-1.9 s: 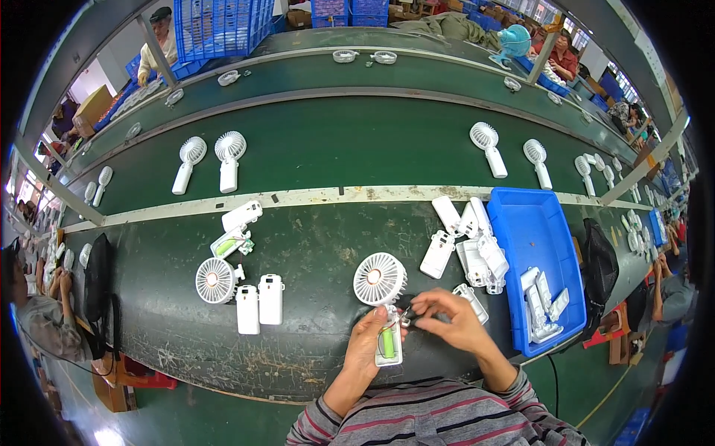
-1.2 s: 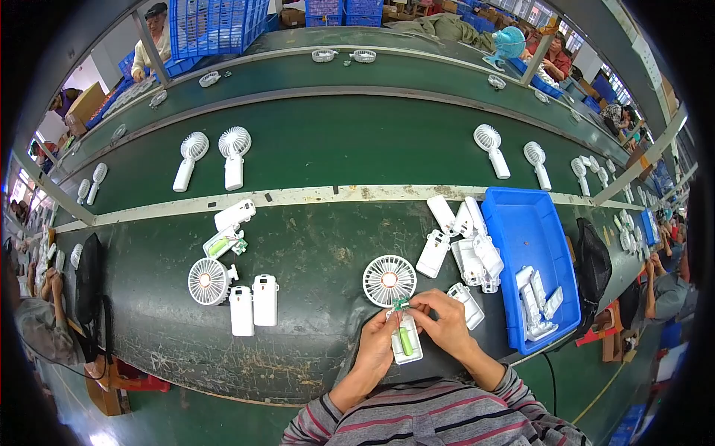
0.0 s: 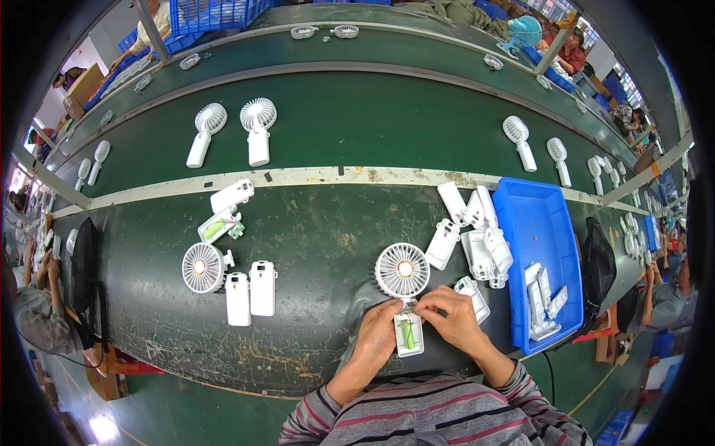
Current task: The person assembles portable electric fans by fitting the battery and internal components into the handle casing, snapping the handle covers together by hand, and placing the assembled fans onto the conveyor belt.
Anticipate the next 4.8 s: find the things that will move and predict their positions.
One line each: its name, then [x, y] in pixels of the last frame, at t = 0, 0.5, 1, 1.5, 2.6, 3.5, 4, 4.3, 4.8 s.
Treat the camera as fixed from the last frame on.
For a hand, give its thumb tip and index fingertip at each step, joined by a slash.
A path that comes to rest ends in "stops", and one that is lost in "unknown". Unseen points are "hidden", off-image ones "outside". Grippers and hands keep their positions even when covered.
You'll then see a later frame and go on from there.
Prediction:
white round fan head: [402, 270] [404, 271] [403, 274] [401, 270] [403, 263] [387, 258] [384, 259] stops
white handle casing with green battery: [409, 332] [409, 333] [410, 333] [412, 330] [429, 316] [419, 302] [422, 301] [422, 299] [419, 295]
left hand: [398, 301]/[410, 300] [404, 304]/[412, 302] [411, 311]/[416, 305] [409, 306]/[416, 298] [423, 299]/[425, 286] [416, 287]/[416, 275] stops
right hand: [422, 310]/[421, 306] [424, 315]/[419, 310] [418, 316]/[422, 312] [419, 311]/[424, 308] [462, 304]/[473, 293] [432, 304]/[433, 282] [427, 311]/[431, 282] [426, 308]/[429, 282] [424, 307]/[426, 286]

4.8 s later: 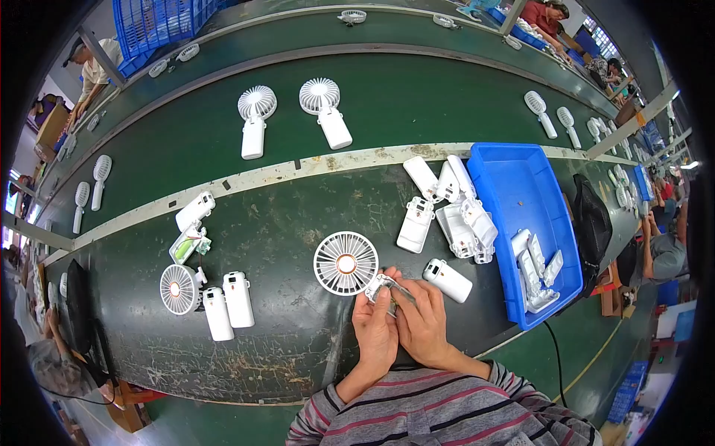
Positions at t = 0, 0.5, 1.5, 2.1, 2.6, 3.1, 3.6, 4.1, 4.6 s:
white round fan head: [345, 262] [343, 262] [347, 263] [347, 255] [348, 244] [359, 245] [361, 246] [373, 245] [362, 251]
white handle casing with green battery: [392, 297] [392, 296] [396, 295] [397, 295] [395, 277] [406, 283] [406, 283] [414, 293] [411, 285]
white handle cover: [448, 280] [448, 280] [448, 280] [442, 275] [421, 301] [409, 278] [405, 279] [415, 288] [411, 281]
right hand: [400, 308]/[398, 287] [401, 307]/[399, 283] [401, 310]/[397, 281] [438, 296]/[443, 267] [427, 315]/[430, 284] [412, 293]/[409, 264] [411, 298]/[410, 266] [407, 309]/[415, 293] [417, 303]/[418, 266]

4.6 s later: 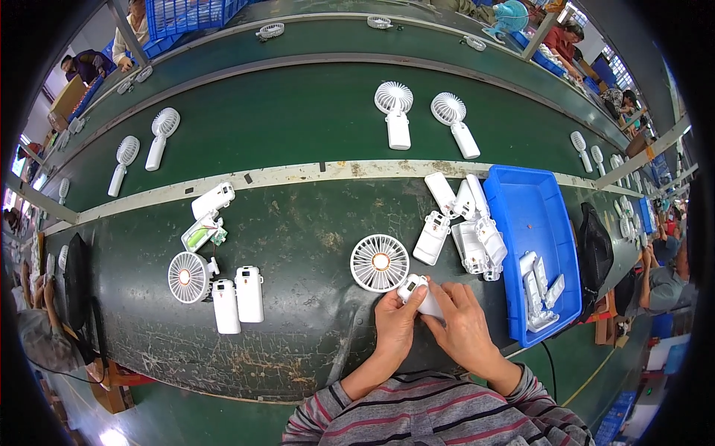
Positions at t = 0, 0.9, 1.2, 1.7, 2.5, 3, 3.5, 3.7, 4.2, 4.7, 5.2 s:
white round fan head: [379, 263] [397, 252] [398, 253] [392, 259] [391, 261] [385, 266] [403, 271] [404, 270] [396, 261] [369, 254] [406, 281]
white handle casing with green battery: [425, 301] [432, 303] [432, 305] [429, 302] [426, 305] [423, 308] [437, 316] [439, 316] [427, 310] [409, 302] [410, 303]
white handle cover: [425, 297] [435, 299] [437, 299] [429, 297] [426, 301] [423, 303] [439, 312] [440, 313] [428, 307] [411, 297] [411, 299]
left hand: [420, 288]/[421, 278] [429, 298]/[422, 275] [430, 303]/[422, 274] [426, 302]/[425, 277] [421, 293]/[424, 279] [419, 296]/[422, 282] [431, 316]/[442, 290] [431, 314]/[440, 287] [421, 307]/[425, 284] [424, 305]/[407, 267] [394, 303]/[391, 275]
right hand: [429, 318]/[434, 283] [439, 314]/[442, 286] [440, 314]/[442, 287] [434, 319]/[441, 284] [431, 322]/[438, 287] [431, 322]/[439, 290] [421, 332]/[421, 333] [422, 329]/[423, 332] [410, 325]/[416, 327] [410, 315]/[421, 281] [441, 324]/[430, 275]

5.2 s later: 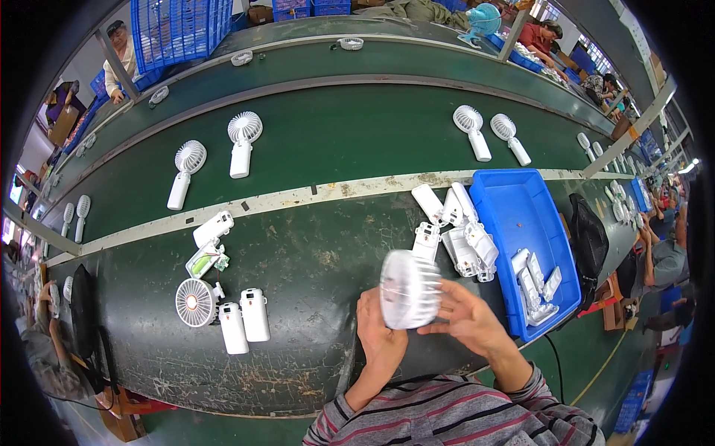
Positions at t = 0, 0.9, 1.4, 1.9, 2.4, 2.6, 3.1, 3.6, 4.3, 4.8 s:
white round fan head: [409, 290] [457, 288] [465, 283] [415, 269] [409, 275] [407, 276] [402, 285] [411, 294] [422, 316] [406, 304]
white handle casing with green battery: [415, 311] [417, 313] [424, 319] [418, 330] [420, 336] [419, 337] [409, 347] [410, 355] [418, 370] [421, 357]
white handle cover: [416, 308] [418, 311] [358, 308] stops
left hand: [399, 313]/[394, 287] [425, 319]/[411, 297] [434, 310]/[429, 290] [409, 304]/[421, 306] [411, 316]/[418, 308] [409, 315]/[412, 304] [400, 324]/[405, 314] [407, 336]/[416, 324] [421, 358]/[429, 345] [409, 333]/[420, 328]
right hand: [446, 326]/[430, 282] [457, 300]/[455, 274] [471, 289]/[461, 267] [436, 302]/[437, 289] [429, 318]/[429, 315] [427, 319]/[430, 314] [415, 325]/[419, 325] [409, 295]/[416, 268] [419, 322]/[425, 288] [432, 343]/[433, 321]

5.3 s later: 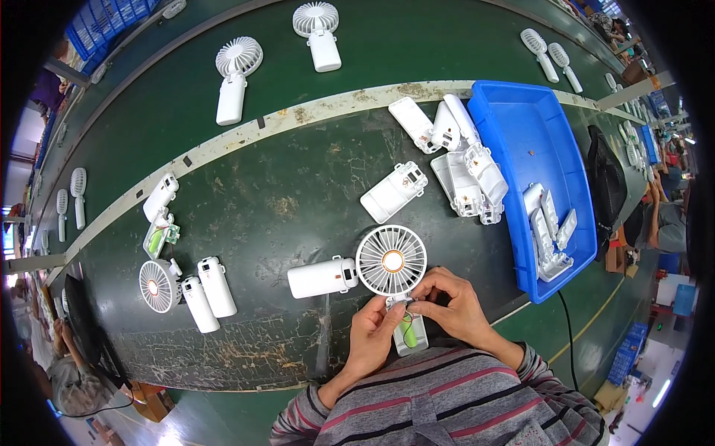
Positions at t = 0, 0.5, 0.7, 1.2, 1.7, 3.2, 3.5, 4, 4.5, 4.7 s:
white round fan head: [391, 260] [385, 256] [385, 256] [385, 255] [379, 254] [345, 219] [349, 218] [352, 219] [354, 216] [356, 214]
white handle casing with green battery: [409, 330] [411, 327] [411, 328] [409, 326] [408, 323] [406, 266] [401, 260] [408, 261] stops
white handle cover: [322, 278] [322, 278] [322, 278] [322, 278] [322, 278] [452, 254] [422, 263] [406, 258] stops
left hand: [401, 306]/[407, 291] [399, 299]/[405, 284] [398, 299]/[403, 283] [396, 297]/[403, 284] [392, 297]/[397, 285] [382, 249]/[387, 236] [372, 247]/[389, 233] [402, 249]/[397, 233] stops
right hand: [412, 307]/[415, 295] [411, 309]/[413, 292] [409, 311]/[411, 293] [411, 310]/[412, 291] [411, 302]/[410, 285] [452, 274]/[460, 226] [431, 279]/[431, 237] [417, 275]/[410, 239] stops

